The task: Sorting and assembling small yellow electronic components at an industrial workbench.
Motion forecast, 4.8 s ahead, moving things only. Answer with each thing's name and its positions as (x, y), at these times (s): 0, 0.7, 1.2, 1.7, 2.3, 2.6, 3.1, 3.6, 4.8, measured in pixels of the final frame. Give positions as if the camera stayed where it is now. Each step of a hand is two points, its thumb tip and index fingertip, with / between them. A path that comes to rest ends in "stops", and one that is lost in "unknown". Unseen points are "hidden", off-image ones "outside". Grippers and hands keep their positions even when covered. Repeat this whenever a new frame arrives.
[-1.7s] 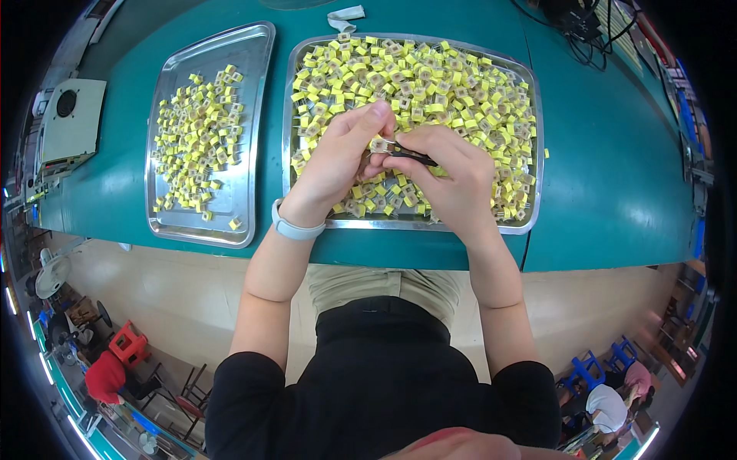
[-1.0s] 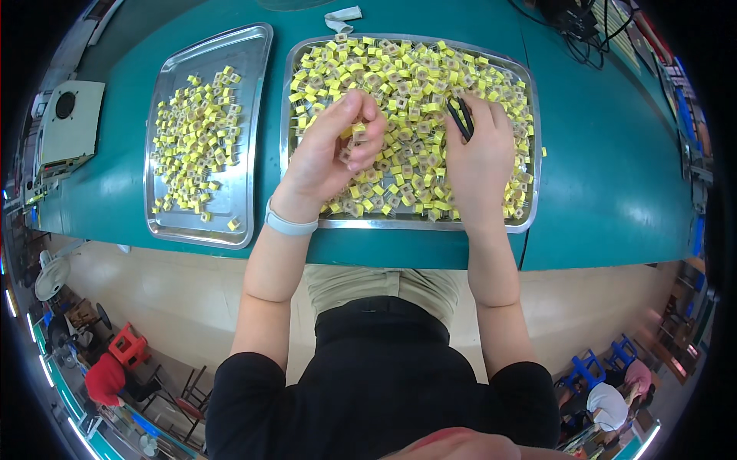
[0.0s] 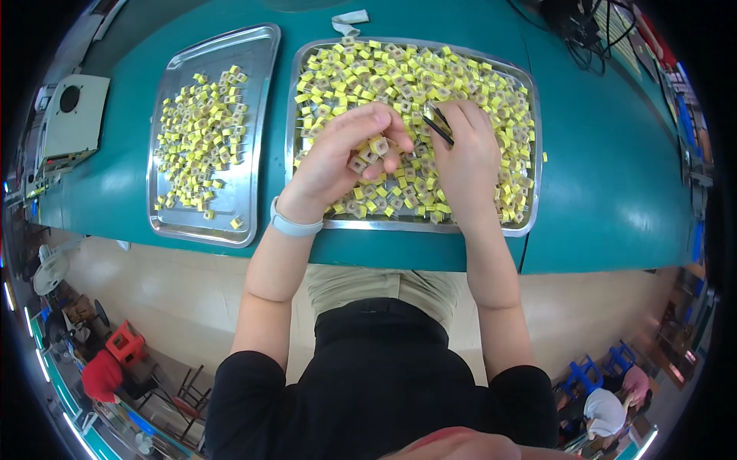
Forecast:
handful of small yellow components: (368, 153) (393, 147) (395, 132) (390, 131) (390, 130) (390, 127) (391, 124) (387, 122) hidden
left hand: (380, 111)/(395, 130) (401, 117)/(416, 124) (411, 114)/(421, 121) (412, 121)/(422, 117) (409, 125)/(420, 113) (408, 122)/(416, 107) (409, 119)/(412, 108) (408, 119)/(409, 108) unknown

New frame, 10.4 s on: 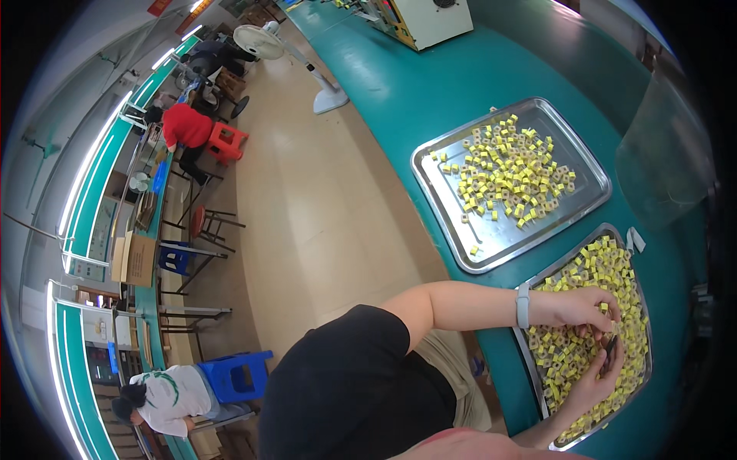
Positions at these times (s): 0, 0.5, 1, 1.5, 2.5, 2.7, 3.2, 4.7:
black tweezers with yellow handle: (609, 358) (610, 357) (610, 357) (610, 356) (610, 357) (611, 355) (606, 353) (600, 341)
left hand: (609, 330)/(614, 323) (608, 329)/(614, 324) (608, 330)/(613, 324) (610, 329)/(614, 323) (609, 331)/(615, 324) (608, 328)/(612, 324) (604, 324)/(607, 316) (597, 318)/(606, 308)

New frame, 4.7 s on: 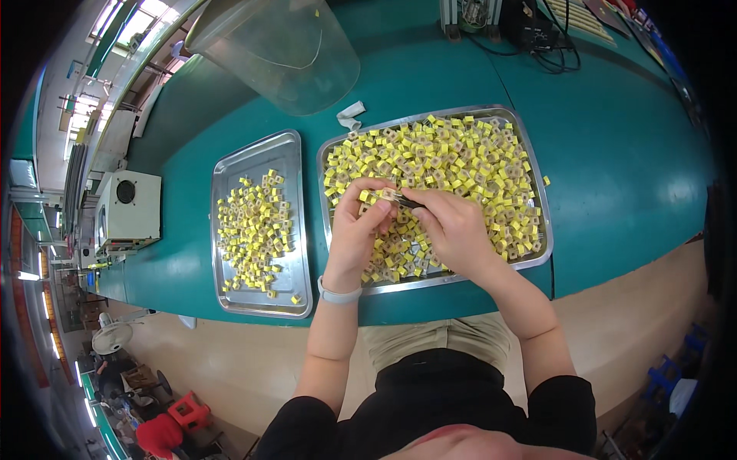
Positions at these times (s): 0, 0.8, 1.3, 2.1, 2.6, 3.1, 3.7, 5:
black tweezers with yellow handle: (412, 204) (424, 200) (404, 208) (451, 171) (459, 163) (440, 188) (428, 196) (411, 214)
handful of small yellow components: (374, 200) (373, 206) (376, 214) (364, 208) (371, 207) (379, 206) (395, 208) (376, 207)
left hand: (386, 202)/(381, 187) (363, 187)/(373, 182) (367, 192)/(379, 196) (381, 203)/(380, 199) (413, 214)/(409, 210) (400, 199)/(398, 202) (407, 206)/(403, 199) (377, 216)/(379, 196)
right hand: (421, 213)/(409, 193) (420, 209)/(409, 184) (414, 217)/(398, 193) (450, 182)/(448, 154) (458, 173)/(456, 149) (434, 193)/(427, 166) (424, 204)/(416, 176) (414, 223)/(403, 203)

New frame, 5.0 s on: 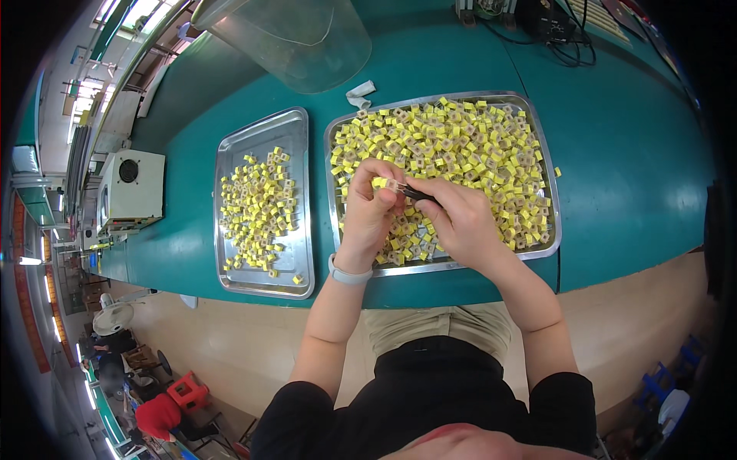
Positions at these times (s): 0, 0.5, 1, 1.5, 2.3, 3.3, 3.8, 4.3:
black tweezers with yellow handle: (420, 195) (424, 194) (420, 206) (440, 189) (449, 174) (445, 177) (479, 177) hidden
handful of small yellow components: (385, 186) (378, 190) (391, 208) (325, 179) hidden hidden hidden hidden
left hand: (386, 195)/(388, 176) (349, 164)/(386, 193) (386, 177)/(394, 221) (302, 152)/(332, 171) (422, 182)/(403, 147) (444, 202)/(437, 188) (415, 179)/(417, 174) (232, 359)/(223, 365)
right hand: (423, 205)/(413, 184) (423, 203)/(412, 177) (423, 214)/(407, 190) (436, 199)/(421, 177) (446, 180)/(434, 156) (446, 183)/(434, 158) (479, 128)/(469, 123) (454, 215)/(444, 207)

